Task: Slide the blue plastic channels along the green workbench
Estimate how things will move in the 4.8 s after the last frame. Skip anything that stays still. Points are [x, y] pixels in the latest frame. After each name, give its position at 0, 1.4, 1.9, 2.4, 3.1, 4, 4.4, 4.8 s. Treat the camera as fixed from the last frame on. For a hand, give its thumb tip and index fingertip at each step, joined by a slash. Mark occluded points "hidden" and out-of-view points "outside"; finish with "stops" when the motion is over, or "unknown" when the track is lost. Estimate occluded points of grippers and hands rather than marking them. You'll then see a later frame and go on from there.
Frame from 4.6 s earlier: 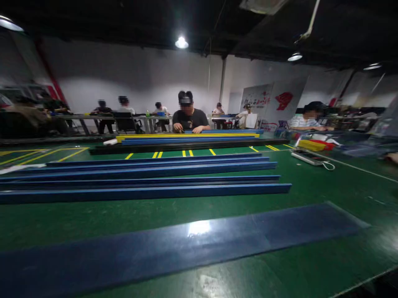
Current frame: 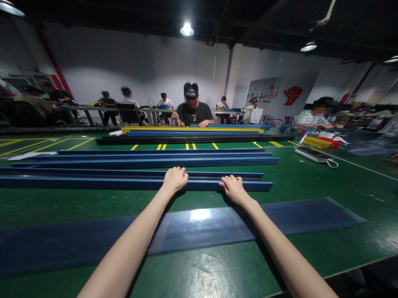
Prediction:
long blue plastic channel: [139, 180] [132, 181] [130, 181] stops
left hand: [185, 173]/[183, 175] [211, 174]/[205, 174] [209, 174]/[203, 174] [207, 174]/[202, 174] [201, 173]/[196, 175] stops
right hand: [220, 182]/[222, 186] [234, 179]/[234, 172] [234, 179]/[232, 173] [232, 179]/[231, 172] [225, 180]/[225, 172] stops

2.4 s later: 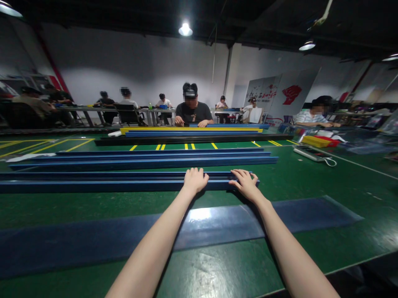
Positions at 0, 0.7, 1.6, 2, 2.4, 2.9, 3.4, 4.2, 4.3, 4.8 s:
right hand: [231, 179]/[229, 172] [223, 180]/[224, 172] [225, 182]/[224, 173] [225, 182]/[225, 172] [225, 182]/[225, 172] [225, 182]/[225, 172] [225, 182]/[224, 173] [226, 184]/[226, 176] [227, 184]/[226, 176] [227, 183]/[226, 184]

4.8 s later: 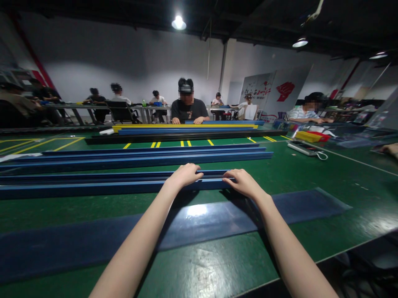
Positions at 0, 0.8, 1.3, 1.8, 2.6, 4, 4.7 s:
clear plastic film strip: [170, 228] [170, 228] [170, 228] [170, 228] [177, 226] [167, 211] [163, 186]
left hand: [202, 174]/[201, 173] [210, 183]/[205, 185] [209, 181]/[205, 184] [206, 186]/[207, 184] [207, 216]/[204, 206] [206, 192]/[205, 191] [203, 173]/[204, 170]
right hand: [223, 179]/[223, 180] [227, 180]/[225, 182] [229, 181]/[226, 182] [229, 182]/[226, 183] [225, 180]/[226, 182] [224, 173]/[225, 176] [212, 182]/[210, 171]

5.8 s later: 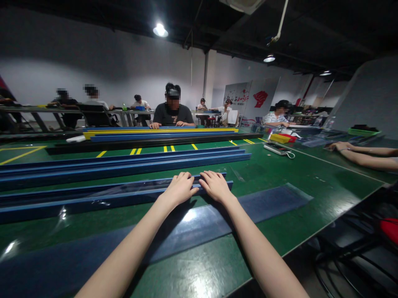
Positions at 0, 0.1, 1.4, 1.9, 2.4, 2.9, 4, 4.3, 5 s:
long blue plastic channel: [103, 196] [103, 196] [94, 198] stops
left hand: [198, 187]/[195, 181] [198, 187]/[196, 180] [186, 178]/[184, 180] [189, 181]/[185, 176] [192, 180]/[190, 178] [189, 180]/[189, 180] [191, 179]/[190, 180] [187, 177]/[185, 179] [201, 188]/[201, 177]
right hand: [200, 180]/[199, 174] [204, 179]/[204, 174] [206, 180]/[207, 177] [207, 177]/[210, 177] [208, 179]/[209, 178] [215, 176]/[216, 175] [222, 171]/[224, 174] [220, 173]/[222, 178] [208, 179]/[209, 181]

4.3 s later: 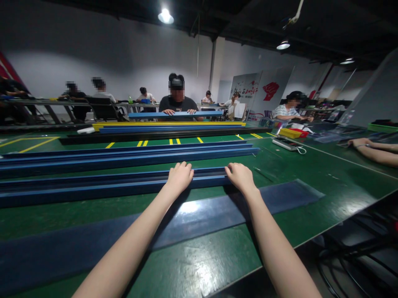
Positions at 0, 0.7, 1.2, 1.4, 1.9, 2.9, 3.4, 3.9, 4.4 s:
left hand: [193, 170]/[190, 172] [206, 180]/[207, 170] [202, 184]/[204, 172] [198, 183]/[203, 173] [198, 184]/[203, 174] [200, 188]/[204, 175] [204, 186]/[200, 175] [208, 186]/[206, 175] [209, 189]/[207, 178]
right hand: [226, 167]/[228, 172] [214, 172]/[215, 174] [215, 171]/[213, 168] [215, 171]/[214, 169] [215, 171]/[215, 171] [217, 171]/[216, 171] [227, 172]/[226, 174] [218, 176]/[218, 173] [221, 174]/[220, 173]

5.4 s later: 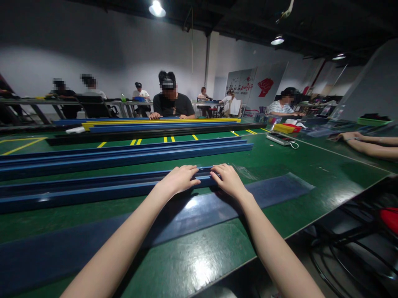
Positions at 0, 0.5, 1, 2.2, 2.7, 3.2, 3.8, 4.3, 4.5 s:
left hand: [200, 182]/[200, 171] [199, 183]/[199, 173] [199, 184]/[199, 172] [199, 183]/[199, 172] [199, 177]/[190, 175] [197, 176]/[187, 174] [206, 184]/[206, 170] [203, 182]/[201, 174] [202, 179]/[196, 174]
right hand: [211, 173]/[210, 173] [220, 168]/[218, 166] [223, 169]/[220, 167] [226, 169]/[221, 168] [226, 170]/[221, 168] [225, 170]/[221, 169] [218, 173]/[213, 170] [223, 169]/[219, 166] [226, 169]/[222, 167]

